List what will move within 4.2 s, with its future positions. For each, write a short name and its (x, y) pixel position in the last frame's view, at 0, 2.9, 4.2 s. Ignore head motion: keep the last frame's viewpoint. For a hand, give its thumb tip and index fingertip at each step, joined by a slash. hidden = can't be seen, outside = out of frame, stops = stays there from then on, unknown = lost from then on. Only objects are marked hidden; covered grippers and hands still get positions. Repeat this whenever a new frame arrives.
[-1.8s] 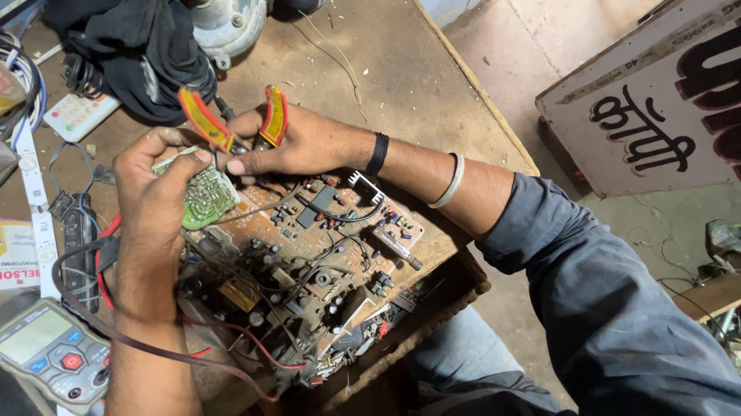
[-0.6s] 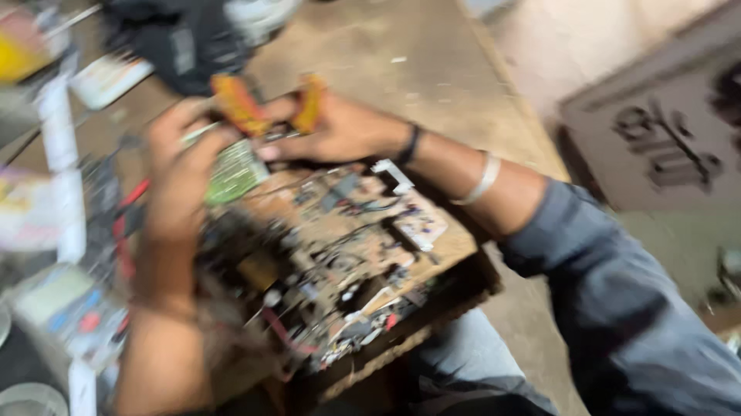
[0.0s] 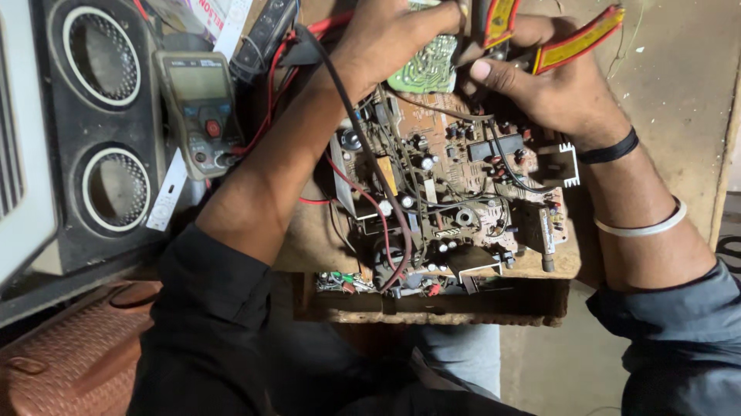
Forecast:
left hand: (461, 19)/(456, 2) (436, 3)/(430, 13) (442, 5)/(444, 12)
right hand: (474, 67)/(474, 63) (461, 76)/(459, 64) (469, 78)/(463, 62)

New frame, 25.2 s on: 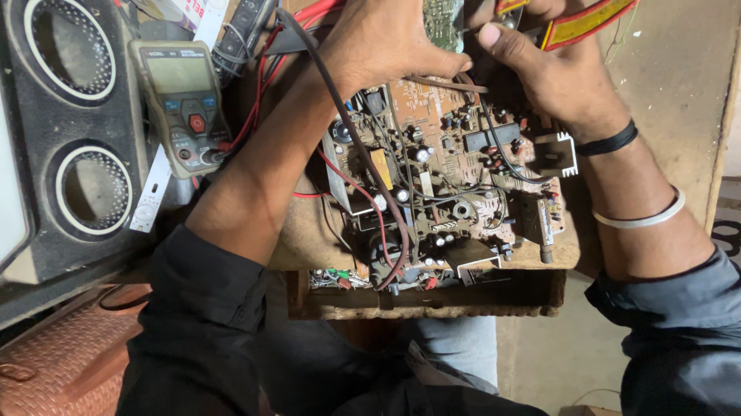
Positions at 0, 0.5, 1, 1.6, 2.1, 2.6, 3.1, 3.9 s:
red and yellow handled pliers: (533, 20) (527, 24) (524, 22) (559, 3) (534, 14) (533, 22) (537, 19) (540, 11)
small green circuit board: hidden hidden hidden outside (447, 2) (447, 11) (447, 11) (451, 4)
right hand: (481, 39)/(481, 33) (481, 45)/(482, 37) (472, 44)/(472, 31) (521, 37)/(512, 1) (490, 50)/(479, 32) (491, 58)/(481, 24) (493, 53)/(481, 33) (486, 39)/(478, 9)

